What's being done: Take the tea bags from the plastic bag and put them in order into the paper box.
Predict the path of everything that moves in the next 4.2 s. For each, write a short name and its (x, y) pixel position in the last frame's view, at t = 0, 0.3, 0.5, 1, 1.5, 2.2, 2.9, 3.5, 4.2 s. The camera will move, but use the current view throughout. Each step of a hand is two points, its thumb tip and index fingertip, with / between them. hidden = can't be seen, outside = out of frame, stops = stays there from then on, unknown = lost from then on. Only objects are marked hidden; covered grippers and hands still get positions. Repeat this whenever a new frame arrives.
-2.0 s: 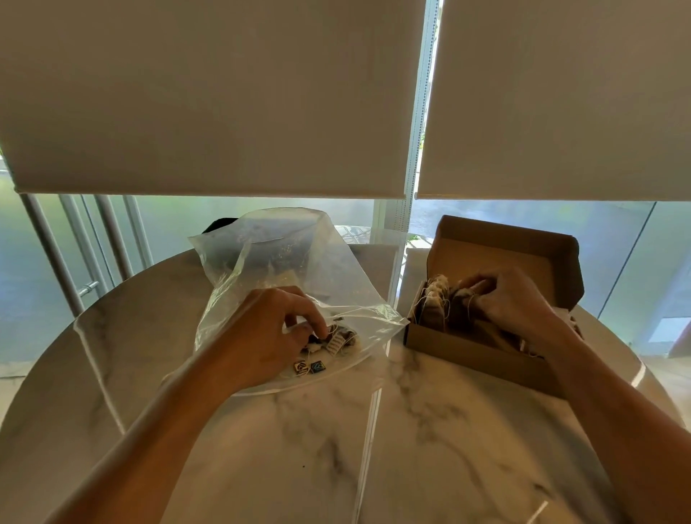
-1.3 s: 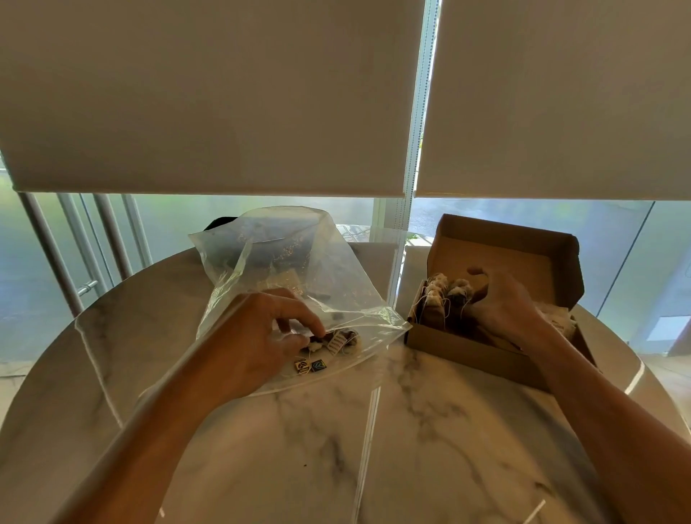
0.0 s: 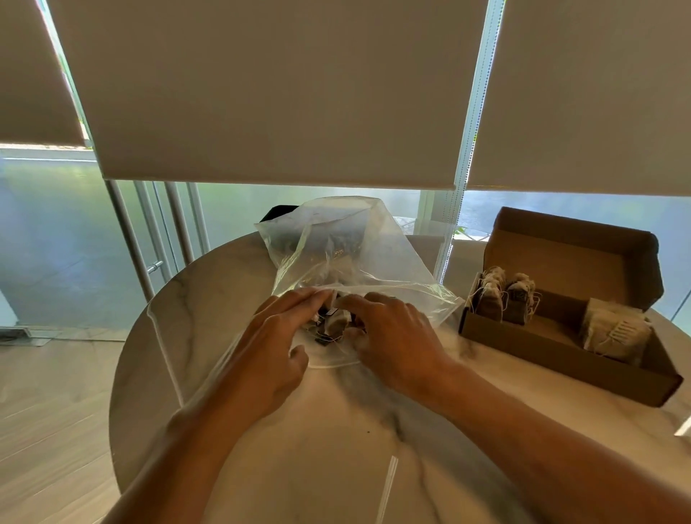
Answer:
brown tea bag: (338, 322) (340, 324) (346, 325) (357, 312) (369, 297) (393, 288) (498, 263) (520, 305) (516, 302)
left hand: (302, 342)/(329, 279) (300, 340)/(326, 277) (316, 337)/(336, 286) (377, 305)/(380, 315) (363, 278)/(384, 279) (375, 268)/(389, 266) (371, 327)/(380, 319) (327, 329)/(355, 322) (282, 353)/(306, 337)
right hand: (345, 326)/(327, 297) (350, 335)/(336, 328) (361, 337)/(347, 322) (352, 351)/(336, 343) (383, 315)/(381, 330) (446, 283)/(429, 263) (490, 258)/(490, 232) (515, 301)/(504, 285) (453, 228)/(453, 220)

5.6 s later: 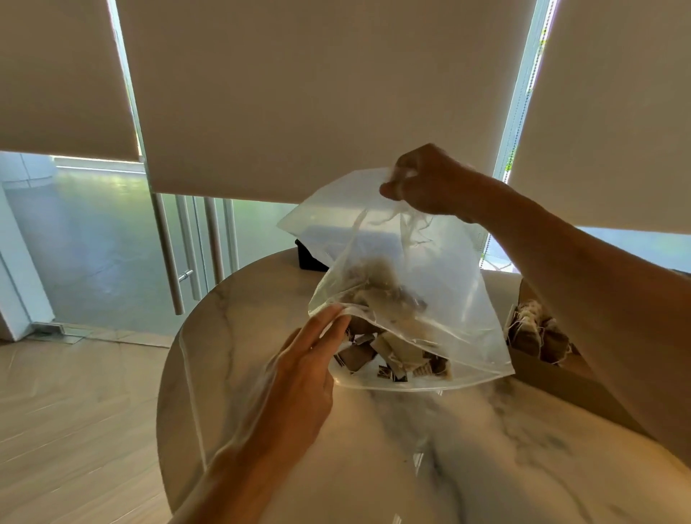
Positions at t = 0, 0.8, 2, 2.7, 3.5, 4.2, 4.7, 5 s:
clear plastic bag: (397, 276) (386, 295) (406, 300) stops
flat pale tea bag: hidden hidden (389, 349) (437, 289) (449, 232) (495, 276) (583, 306) (677, 351)
left hand: (324, 375)/(345, 309) (343, 378)/(367, 318) (377, 375)/(389, 336) (420, 279)/(421, 282) (416, 238)/(422, 241) (483, 297)/(473, 290) (446, 350)/(450, 346) (433, 347)/(448, 348)
right hand: (380, 183)/(389, 186) (425, 345)/(417, 339) (434, 369)/(429, 363) (467, 339)/(464, 338) (483, 370)/(466, 373) (515, 301)/(503, 292) (582, 293)/(586, 281) (673, 340)/(661, 322)

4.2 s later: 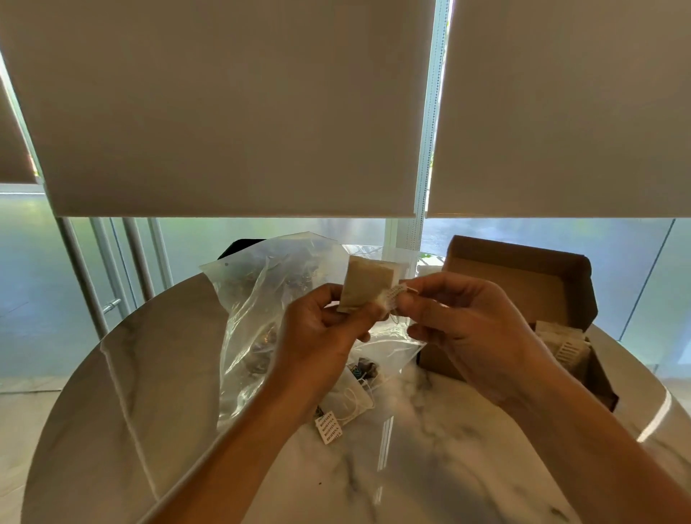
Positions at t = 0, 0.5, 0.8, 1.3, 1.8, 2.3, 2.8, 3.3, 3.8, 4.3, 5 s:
flat pale tea bag: (368, 285) (464, 301) (559, 329) (559, 354) (561, 353) (560, 349) (557, 356) stops
flat pale tea bag: (348, 398) (348, 398) (348, 398) (348, 398) (348, 398) (348, 398) (348, 398) (340, 393) (367, 352) (380, 333) (351, 308)
left hand: (381, 302)/(374, 295) (359, 357)/(362, 354) (349, 356)/(362, 355) (344, 361)/(359, 357) (343, 363)/(360, 361) (343, 367)/(359, 368) (278, 402)/(316, 382) (263, 405)/(308, 334) (358, 344)/(359, 311) (393, 301)/(396, 311) (356, 268)/(361, 277)
right hand: (402, 305)/(393, 296) (472, 287)/(473, 275) (559, 318)/(548, 303) (562, 350)/(541, 336) (550, 369)/(542, 327) (554, 355)/(548, 322) (387, 391)/(382, 375) (360, 390)/(363, 398) (387, 324)/(384, 336) (416, 375)/(412, 372) (450, 403)/(436, 382)

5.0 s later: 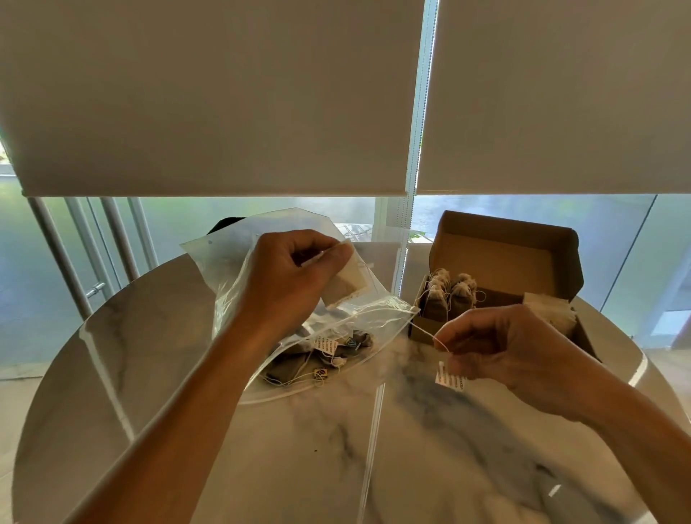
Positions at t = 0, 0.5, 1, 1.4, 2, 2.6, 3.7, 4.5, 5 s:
flat pale tea bag: (343, 279) (403, 324) (457, 305) (555, 317) (544, 321) (546, 319) (548, 325) stops
brown tea bag: hidden hidden hidden hidden hidden hidden (288, 344) (344, 335) (324, 306)
left hand: (348, 239)/(353, 247) (396, 298)/(401, 298) (387, 318)/(388, 310) (344, 327)/(364, 333) (342, 325)/(361, 323) (322, 357)/(336, 351) (268, 374)/(275, 302) (356, 323)/(352, 273) (331, 292)/(335, 272)
right hand: (442, 370)/(428, 351) (417, 300)/(414, 301) (454, 285)/(453, 266) (553, 302)/(554, 297) (539, 323)/(543, 310) (542, 327)/(535, 296) (300, 345)/(294, 336) (337, 312)/(334, 308) (382, 365)/(372, 358)

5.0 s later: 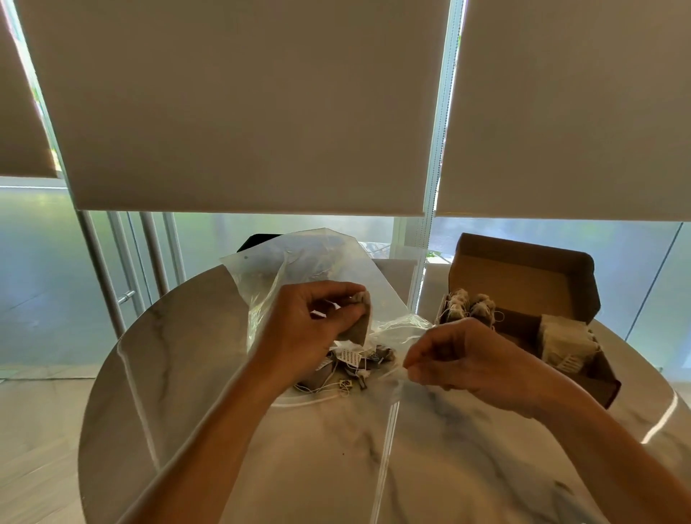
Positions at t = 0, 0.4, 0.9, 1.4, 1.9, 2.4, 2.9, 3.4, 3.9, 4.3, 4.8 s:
brown tea bag: (355, 320) (366, 312) (345, 320) (380, 346) (484, 305) (480, 321) stops
left hand: (362, 307)/(366, 288) (369, 293)/(373, 277) (347, 309)/(346, 281) (382, 336)/(375, 278) (340, 334)/(359, 337) (335, 335)/(359, 333) (334, 342)/(359, 340) (337, 346)/(361, 343) (335, 351)/(355, 350) (291, 384)/(314, 362) (290, 388)/(306, 328)
right hand: (409, 376)/(399, 370) (350, 368)/(346, 357) (409, 336)/(399, 324) (385, 323)/(384, 316) (490, 286)/(484, 274) (479, 325)/(473, 308) (477, 340)/(482, 307) (480, 338)/(488, 302) (481, 316)/(488, 278) (372, 376)/(362, 365) (316, 376)/(300, 370)

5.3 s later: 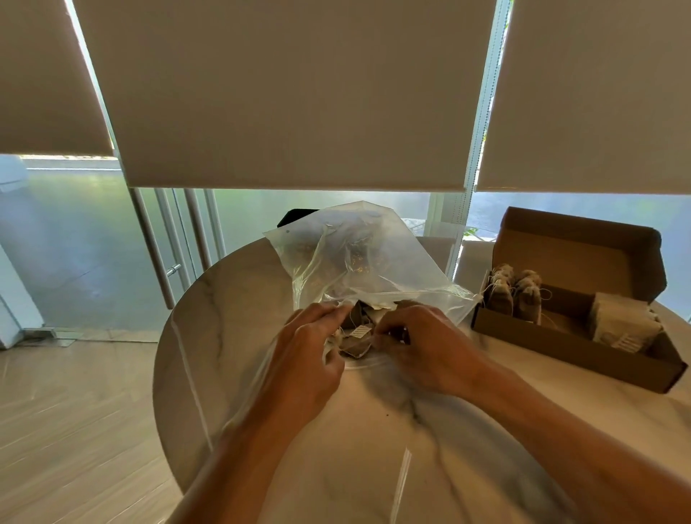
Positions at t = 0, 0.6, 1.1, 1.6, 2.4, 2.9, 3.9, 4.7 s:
brown tea bag: (357, 342) (361, 323) (373, 324) (367, 314) (440, 295) (533, 281) (530, 299) (526, 297)
left hand: (339, 345)/(353, 290) (356, 338)/(355, 295) (370, 303)/(369, 300) (368, 287)/(365, 288) (437, 274)/(448, 283) (386, 311)/(409, 323) (384, 327)/(405, 332) (349, 349)/(369, 287)
right hand: (372, 337)/(368, 341) (391, 276)/(380, 281) (435, 258)/(427, 268) (453, 318)/(444, 309) (440, 285)/(446, 268) (529, 271)/(533, 258) (521, 305)/(534, 282) (406, 336)/(400, 331)

